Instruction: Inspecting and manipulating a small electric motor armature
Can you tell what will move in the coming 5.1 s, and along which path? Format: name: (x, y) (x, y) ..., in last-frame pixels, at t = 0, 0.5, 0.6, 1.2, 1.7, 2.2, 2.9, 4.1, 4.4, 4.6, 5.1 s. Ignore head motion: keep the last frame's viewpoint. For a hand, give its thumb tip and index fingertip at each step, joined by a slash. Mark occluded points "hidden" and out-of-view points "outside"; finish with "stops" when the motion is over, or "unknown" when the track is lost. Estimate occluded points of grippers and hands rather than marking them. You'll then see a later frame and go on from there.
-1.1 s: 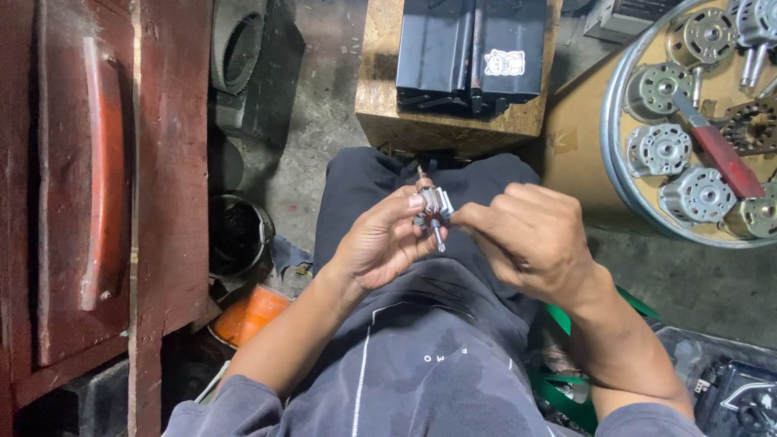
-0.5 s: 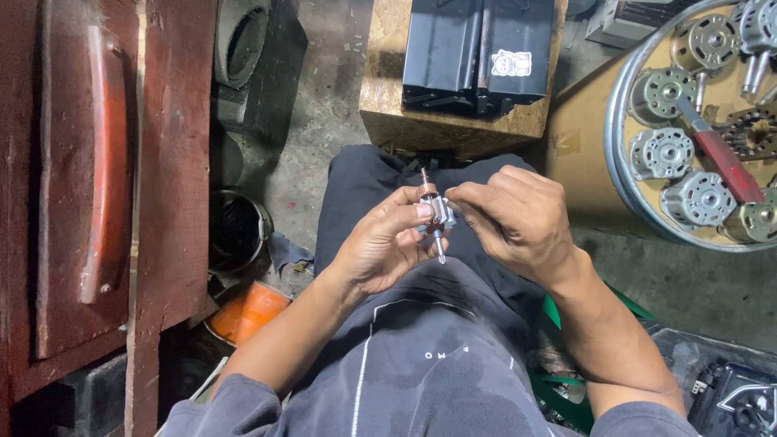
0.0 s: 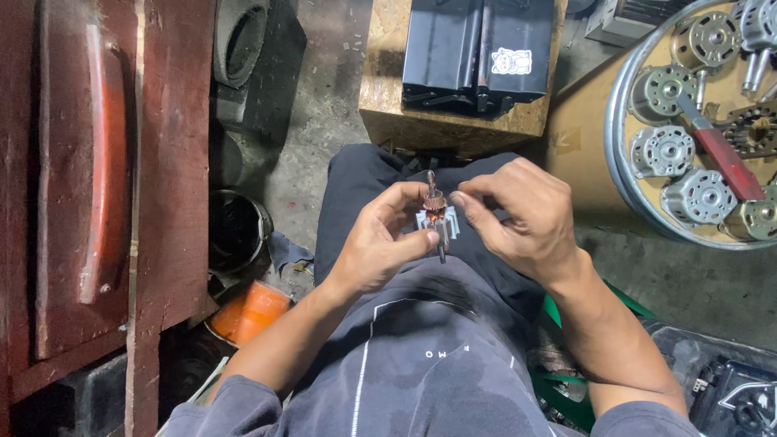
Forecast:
small electric motor armature: (436, 217) (432, 224) (432, 224) (425, 224) (418, 201) (419, 198) (418, 196) (403, 200) (407, 210) (416, 218) (422, 225)
left hand: (439, 241)/(437, 201) (422, 240)/(433, 202) (421, 240)/(432, 203) (418, 243)/(427, 202) (399, 216)/(422, 177) (401, 210)/(421, 171) (399, 209)/(419, 164) (419, 225)/(414, 162) (425, 234)/(416, 165) (433, 241)/(426, 172) (432, 250)/(433, 178)
right hand: (458, 189)/(460, 191) (462, 199)/(479, 204) (462, 199)/(481, 203) (461, 206)/(474, 213) (463, 221)/(454, 219) (460, 228)/(450, 223) (456, 232)/(442, 227) (440, 249)/(421, 238) (452, 236)/(446, 220) (441, 223)/(439, 208) (442, 225)/(443, 222)

